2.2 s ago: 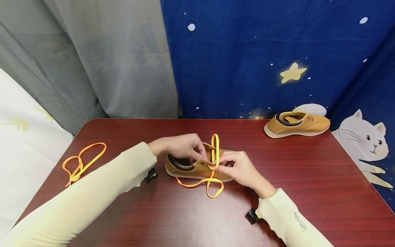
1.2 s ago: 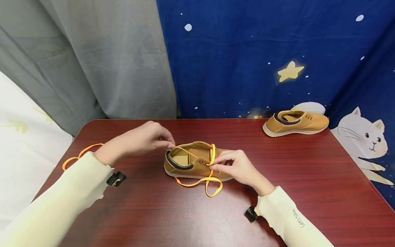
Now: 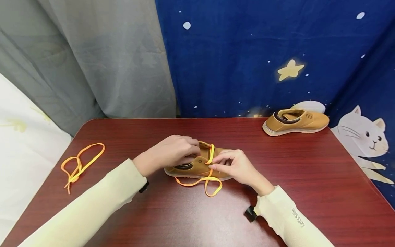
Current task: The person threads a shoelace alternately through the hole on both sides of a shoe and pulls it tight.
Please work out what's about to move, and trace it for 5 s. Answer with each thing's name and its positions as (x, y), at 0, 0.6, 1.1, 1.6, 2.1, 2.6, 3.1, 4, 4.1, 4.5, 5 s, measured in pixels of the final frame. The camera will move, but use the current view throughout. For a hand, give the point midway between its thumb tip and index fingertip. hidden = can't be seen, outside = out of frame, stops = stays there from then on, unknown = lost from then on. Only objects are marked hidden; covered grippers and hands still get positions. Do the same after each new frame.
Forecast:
orange shoelace: (210, 167) (210, 166) (210, 166) (208, 158) stops
left hand: (191, 159) (183, 151) (181, 154) (179, 146) (172, 144) (174, 146) (177, 148) (196, 143) stops
right hand: (207, 166) (207, 166) (207, 165) (201, 170) (185, 189) (181, 184) (178, 177) (202, 140) (204, 138) (208, 132) (209, 131)

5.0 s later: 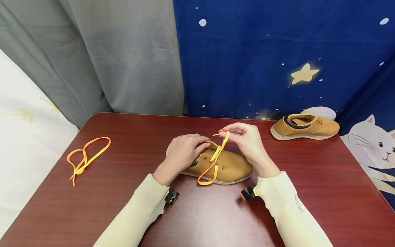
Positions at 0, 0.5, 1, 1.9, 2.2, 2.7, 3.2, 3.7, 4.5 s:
orange shoelace: (216, 156) (216, 157) (216, 157) (216, 157) (216, 158) (216, 157) (214, 156) (212, 156) (192, 153)
left hand: (206, 144) (206, 144) (206, 143) (208, 148) (205, 149) (197, 148) (184, 148) (162, 156) (128, 179)
right hand: (218, 132) (216, 136) (215, 137) (210, 141) (210, 141) (214, 151) (213, 149) stops

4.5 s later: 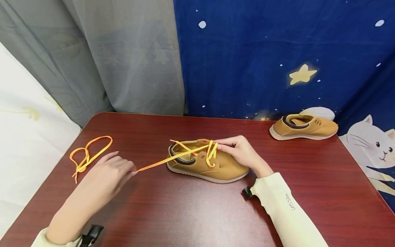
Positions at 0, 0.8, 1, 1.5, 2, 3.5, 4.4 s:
orange shoelace: (191, 152) (187, 154) (187, 154) (193, 157) (193, 157) (203, 147) (206, 147)
left hand: (129, 176) (119, 189) (121, 191) (136, 184) (150, 183) (201, 140) (200, 148)
right hand: (211, 145) (211, 145) (212, 145) (211, 145) (211, 145) (203, 160) (203, 161)

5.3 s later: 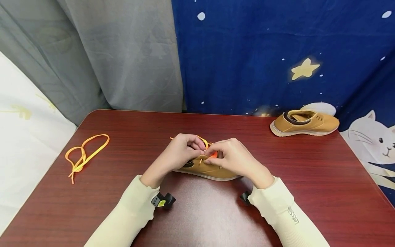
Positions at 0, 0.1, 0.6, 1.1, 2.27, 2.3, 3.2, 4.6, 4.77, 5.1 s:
orange shoelace: (207, 146) (207, 146) (207, 145) (205, 144) (194, 157) (194, 157) (200, 158) stops
left hand: (200, 152) (200, 152) (203, 156) (202, 159) (124, 177) (121, 178) (153, 187) (195, 133) (198, 138) (199, 149)
right hand: (201, 161) (202, 160) (204, 158) (204, 158) (204, 159) (204, 159) (207, 141) stops

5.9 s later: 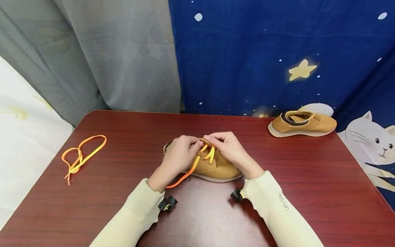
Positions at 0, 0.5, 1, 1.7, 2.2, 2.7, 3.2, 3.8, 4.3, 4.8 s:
tan leather shoe: (205, 163) (205, 163) (203, 163) (203, 164) (204, 161) (204, 161) (203, 160) (179, 145) (168, 132) (165, 129)
left hand: (199, 145) (192, 142) (195, 141) (194, 143) (193, 142) (186, 143) (180, 156) (158, 140) (145, 128) (142, 123)
right hand: (201, 140) (199, 139) (197, 138) (191, 117) (199, 118) (224, 147) (220, 163) (198, 147) (185, 135) (186, 132)

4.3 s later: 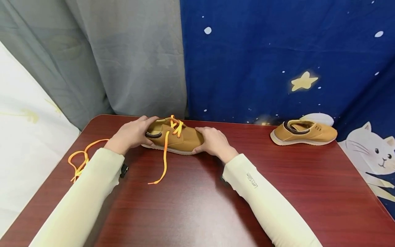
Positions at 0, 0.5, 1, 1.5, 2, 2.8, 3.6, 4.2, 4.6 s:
tan leather shoe: (304, 134) (304, 134) (304, 134) (303, 133) (302, 133) (289, 142) (280, 146) (270, 149) (257, 157)
left hand: (152, 133) (148, 128) (142, 126) (165, 129) (219, 145) (251, 150) (258, 145) (252, 146) (235, 154)
right hand: (189, 140) (191, 137) (246, 134) (287, 129) (293, 132) (275, 140) (269, 141) (279, 149) (268, 158)

